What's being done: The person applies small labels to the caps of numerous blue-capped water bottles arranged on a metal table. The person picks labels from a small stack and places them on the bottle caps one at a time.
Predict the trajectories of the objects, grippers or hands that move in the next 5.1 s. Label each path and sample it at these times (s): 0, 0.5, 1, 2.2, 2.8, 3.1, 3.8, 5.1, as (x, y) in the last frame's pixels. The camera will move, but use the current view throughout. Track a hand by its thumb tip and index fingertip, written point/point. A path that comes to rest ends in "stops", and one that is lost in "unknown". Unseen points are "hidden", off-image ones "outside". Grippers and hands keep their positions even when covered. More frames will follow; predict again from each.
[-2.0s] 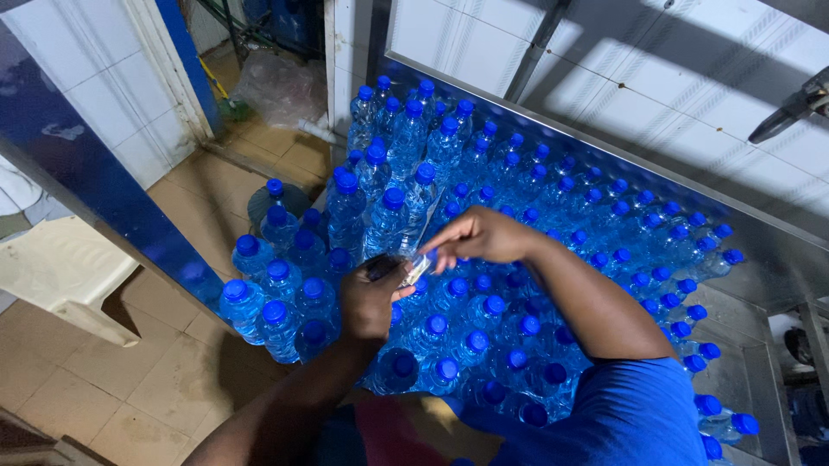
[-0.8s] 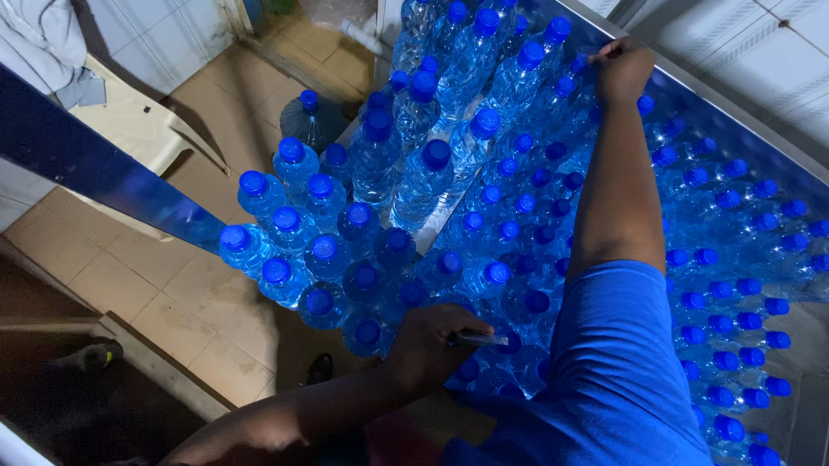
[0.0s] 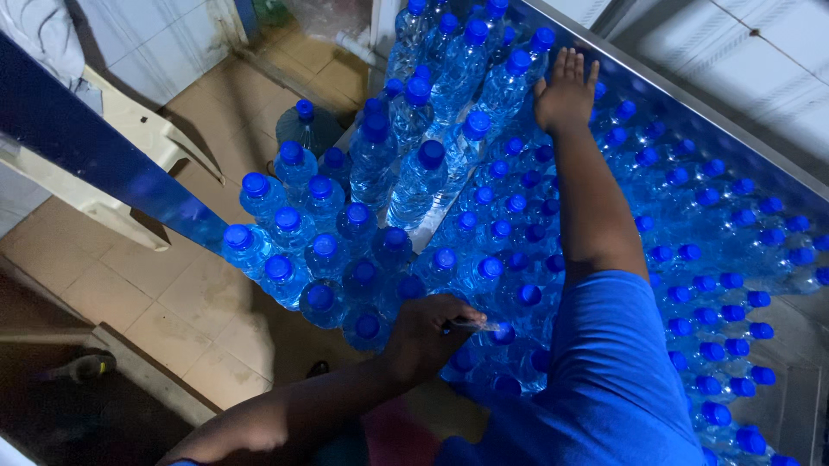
stack of clear plastic labels: (474, 325) (473, 323) (456, 307) (561, 453) outside (659, 454) (722, 432) (762, 428)
clear plastic label: hidden hidden hidden outside outside outside (794, 408) hidden
left hand: (486, 329)/(488, 319) (482, 334)/(485, 332) (463, 322)/(464, 312) outside/(560, 464) outside outside (744, 442)/(727, 429) (792, 441)/(770, 422)
right hand: (531, 67)/(565, 31) (553, 205)/(587, 155) (467, 434)/(490, 414) outside outside outside (791, 410)/(778, 397) (795, 440)/(817, 414)

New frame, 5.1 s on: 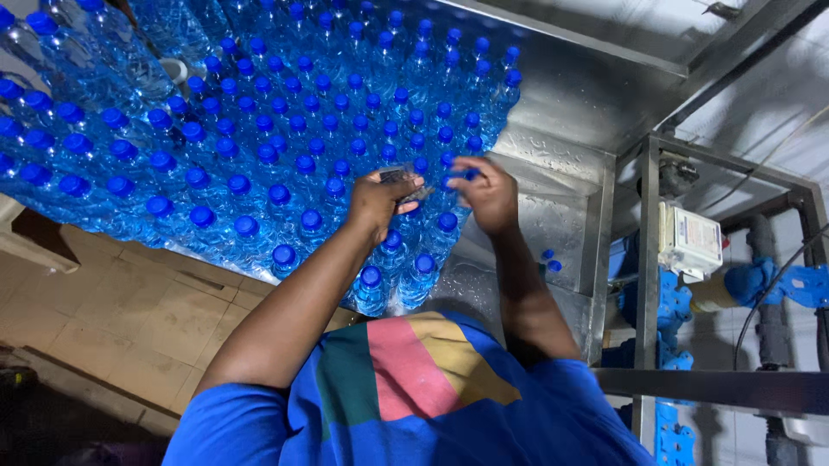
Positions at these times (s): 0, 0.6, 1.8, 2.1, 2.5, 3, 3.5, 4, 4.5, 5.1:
stack of clear plastic labels: (404, 183) (416, 184) (368, 178) (383, 176) (388, 179) (377, 181) (373, 180) (374, 177) (390, 182) (390, 190)
clear plastic label: hidden hidden hidden (405, 177) (413, 167) (423, 158) (419, 152) hidden hidden hidden
left hand: (425, 184)/(416, 178) (434, 198)/(432, 191) (383, 175)/(378, 172) (404, 176)/(397, 171) (406, 178)/(404, 180) (399, 182)/(396, 181) (393, 180)/(392, 176) (383, 172)/(382, 169) (405, 182)/(403, 178) (405, 188)/(402, 186)
right hand: (444, 189)/(456, 162) (441, 199)/(443, 190) (426, 199)/(398, 195) (407, 171)/(406, 146) (411, 168)/(409, 154) (431, 172)/(419, 166) (406, 165)/(406, 151) (421, 164)/(405, 140) (410, 181)/(408, 167) (438, 175)/(421, 167)

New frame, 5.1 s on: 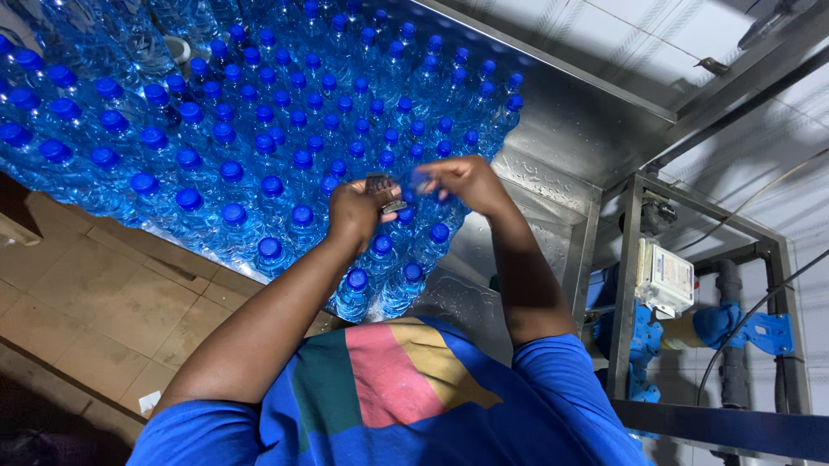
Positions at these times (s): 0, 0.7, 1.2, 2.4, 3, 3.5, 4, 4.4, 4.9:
stack of clear plastic labels: (385, 193) (379, 185) (403, 192) (412, 207) (410, 202) (418, 203) (408, 205) (396, 197) (397, 191)
clear plastic label: hidden hidden (425, 195) (472, 183) (480, 188) hidden hidden hidden hidden
clear plastic label: hidden hidden hidden hidden hidden (441, 199) (494, 158) (476, 148) hidden
left hand: (400, 193)/(397, 191) (395, 184)/(395, 181) (421, 193)/(419, 189) (430, 206)/(426, 203) (419, 197)/(421, 195) (431, 206)/(431, 203) (425, 205)/(423, 201) (413, 198)/(412, 193) (405, 186)/(404, 182)
right hand: (434, 185)/(419, 175) (435, 168)/(435, 153) (432, 200)/(441, 180) (466, 182)/(465, 179) (468, 193)/(475, 169) (444, 204)/(446, 194) (482, 159)/(483, 147) (466, 144)/(468, 136) (453, 167)/(462, 137)

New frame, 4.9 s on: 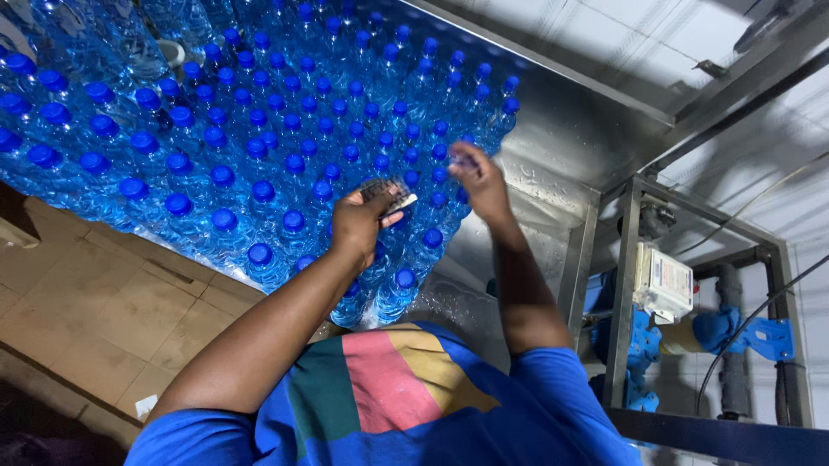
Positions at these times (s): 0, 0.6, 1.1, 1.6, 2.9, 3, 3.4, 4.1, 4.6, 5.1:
stack of clear plastic labels: (389, 195) (386, 197) (376, 200) (365, 199) (369, 192) (371, 199) (369, 200) (348, 197) stops
clear plastic label: hidden (409, 188) (455, 147) (442, 145) hidden hidden hidden hidden hidden hidden
clear plastic label: hidden hidden hidden hidden (385, 182) (388, 190) (393, 193) (415, 142) (415, 142) (406, 152)
left hand: (397, 191)/(396, 186) (398, 197)/(397, 192) (392, 197)/(390, 193) (379, 196)/(376, 191) (384, 188)/(382, 183) (389, 192)/(387, 186) (389, 198)/(385, 191) (369, 193)/(363, 187) stops
right hand: (445, 171)/(455, 141) (415, 196)/(414, 187) (441, 144)/(435, 136) (430, 144)/(435, 140) (397, 194)/(393, 165) (390, 199)/(388, 182) (400, 197)/(399, 189) (400, 148)/(398, 147) (404, 149)/(400, 144) (402, 174)/(389, 153)

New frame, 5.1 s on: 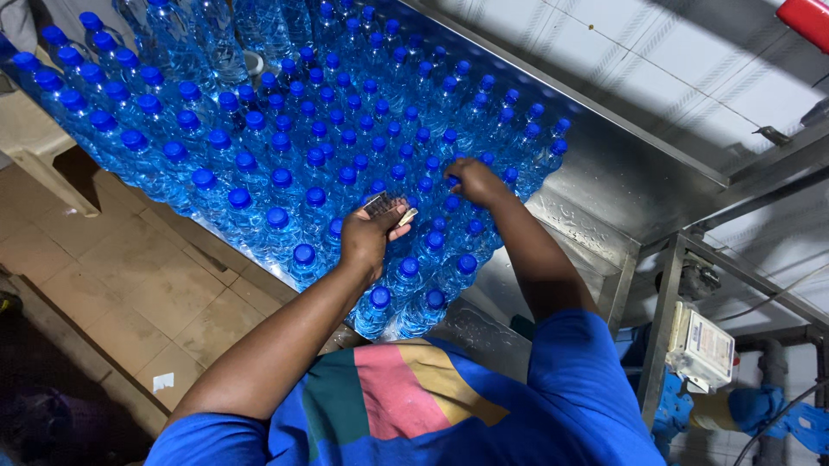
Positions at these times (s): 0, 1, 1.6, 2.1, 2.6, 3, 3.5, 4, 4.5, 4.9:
stack of clear plastic labels: (387, 208) (408, 214) (401, 213) (396, 210) (404, 210) (407, 208) (394, 213) (390, 209) (387, 203) (387, 203)
clear plastic label: hidden (429, 212) (517, 170) (515, 169) hidden hidden hidden hidden hidden hidden
clear plastic label: hidden hidden hidden hidden hidden (429, 209) (456, 171) (492, 152) hidden hidden
left hand: (408, 210)/(403, 202) (426, 213)/(424, 210) (420, 212)/(417, 209) (414, 210)/(412, 207) (414, 208)/(415, 204) (430, 214)/(427, 208) (418, 218)/(415, 213) (409, 220)/(411, 212) (397, 207)/(402, 203) (400, 205)/(402, 201)
right hand: (443, 199)/(433, 177) (438, 225)/(434, 217) (510, 168)/(506, 159) (504, 159)/(510, 151) (488, 180)/(494, 156) (434, 213)/(434, 203) (471, 180)/(453, 171) (481, 152)/(479, 146) (461, 164)/(473, 143) (463, 159)/(475, 135)

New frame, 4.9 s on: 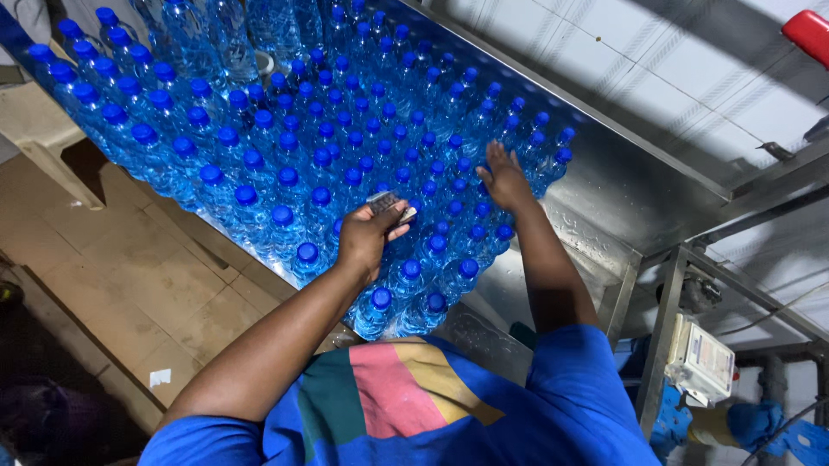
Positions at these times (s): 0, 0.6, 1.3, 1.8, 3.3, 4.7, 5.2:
clear plastic label: hidden (412, 205) (482, 157) (463, 157) hidden hidden hidden
right hand: (467, 166)/(480, 143) (421, 211)/(419, 200) (466, 158)/(462, 151) (451, 158)/(458, 151) (412, 209)/(411, 203) (400, 206)/(401, 196) (409, 227)/(399, 207)

